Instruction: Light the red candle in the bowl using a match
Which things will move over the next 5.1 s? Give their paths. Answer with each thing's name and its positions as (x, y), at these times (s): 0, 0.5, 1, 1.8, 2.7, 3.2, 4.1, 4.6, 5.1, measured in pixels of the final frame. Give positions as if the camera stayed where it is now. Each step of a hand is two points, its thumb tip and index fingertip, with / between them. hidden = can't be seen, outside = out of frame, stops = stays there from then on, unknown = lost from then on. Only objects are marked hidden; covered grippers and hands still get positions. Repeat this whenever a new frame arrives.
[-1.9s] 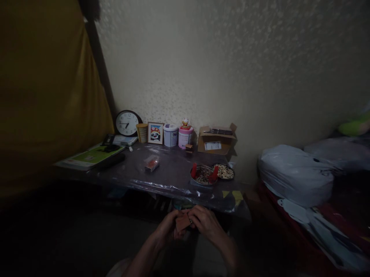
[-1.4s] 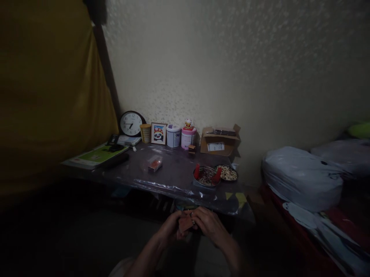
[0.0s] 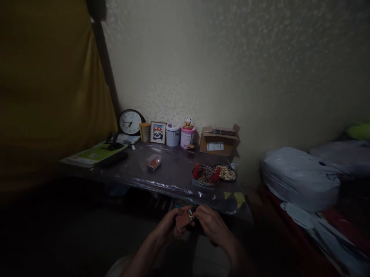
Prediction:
small reddish-brown matchbox: (184, 219) (184, 220) (184, 220) (184, 219) (181, 208) (180, 201) (187, 206) (186, 209) (187, 210)
left hand: (182, 211)/(192, 207) (183, 212)/(192, 207) (183, 212)/(193, 208) (182, 211)/(192, 207) (179, 201)/(184, 195) (176, 198)/(178, 189) (181, 203)/(185, 194) (181, 205)/(185, 201) (182, 206)/(186, 203)
right hand: (198, 216)/(192, 219) (198, 217)/(193, 222) (198, 217)/(194, 222) (198, 215)/(191, 217) (192, 203)/(193, 203) (193, 206)/(191, 201) (191, 214)/(193, 199) (191, 215)/(192, 201) (191, 214)/(192, 203)

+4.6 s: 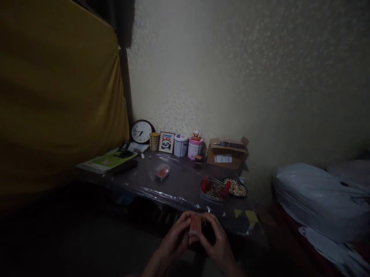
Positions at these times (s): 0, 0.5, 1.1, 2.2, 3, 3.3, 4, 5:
wooden matchstick: hidden hidden hidden hidden hidden (202, 215) (208, 216) (198, 223)
left hand: (191, 220)/(195, 216) (192, 222)/(196, 219) (192, 223)/(195, 221) (192, 224)/(197, 221) (194, 231)/(195, 217) (186, 227)/(189, 219) stops
right hand: (200, 232)/(202, 217) (201, 232)/(202, 219) (201, 234)/(202, 219) (201, 234)/(201, 219) (199, 230)/(200, 219) (209, 218)/(205, 217) (216, 215)/(212, 212) (202, 224)/(197, 223)

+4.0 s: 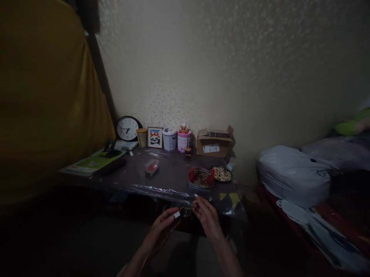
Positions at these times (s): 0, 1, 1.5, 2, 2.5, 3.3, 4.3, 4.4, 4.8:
small reddish-brown matchbox: (177, 215) (180, 213) (180, 211) (181, 207) (181, 205) (180, 207) (181, 207) (181, 207) (173, 209)
wooden matchstick: (193, 202) (184, 209) (185, 208) (187, 203) (195, 202) (188, 204) (190, 203) (190, 206) (201, 195)
left hand: (173, 216)/(177, 210) (175, 215)/(177, 209) (175, 213)/(177, 209) (176, 209)/(179, 206) (178, 206)/(181, 204) (176, 208)/(178, 204) (176, 208)/(179, 205) (177, 208)/(179, 205) (170, 211)/(173, 207)
right hand: (200, 201)/(197, 199) (188, 210)/(184, 210) (189, 210)/(185, 210) (193, 207)/(190, 207) (200, 210)/(197, 207) (194, 208)/(190, 207) (196, 208)/(193, 209) (194, 210)/(191, 208) (207, 196)/(205, 198)

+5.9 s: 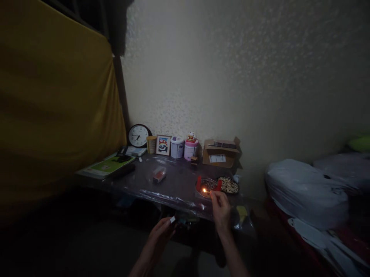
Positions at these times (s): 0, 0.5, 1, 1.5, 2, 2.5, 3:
wooden matchstick: (208, 192) (207, 186) (205, 181) (203, 178) stops
right hand: (214, 194)/(211, 195) (211, 188)/(210, 189) (209, 182)/(208, 184) (206, 179)/(206, 180) stops

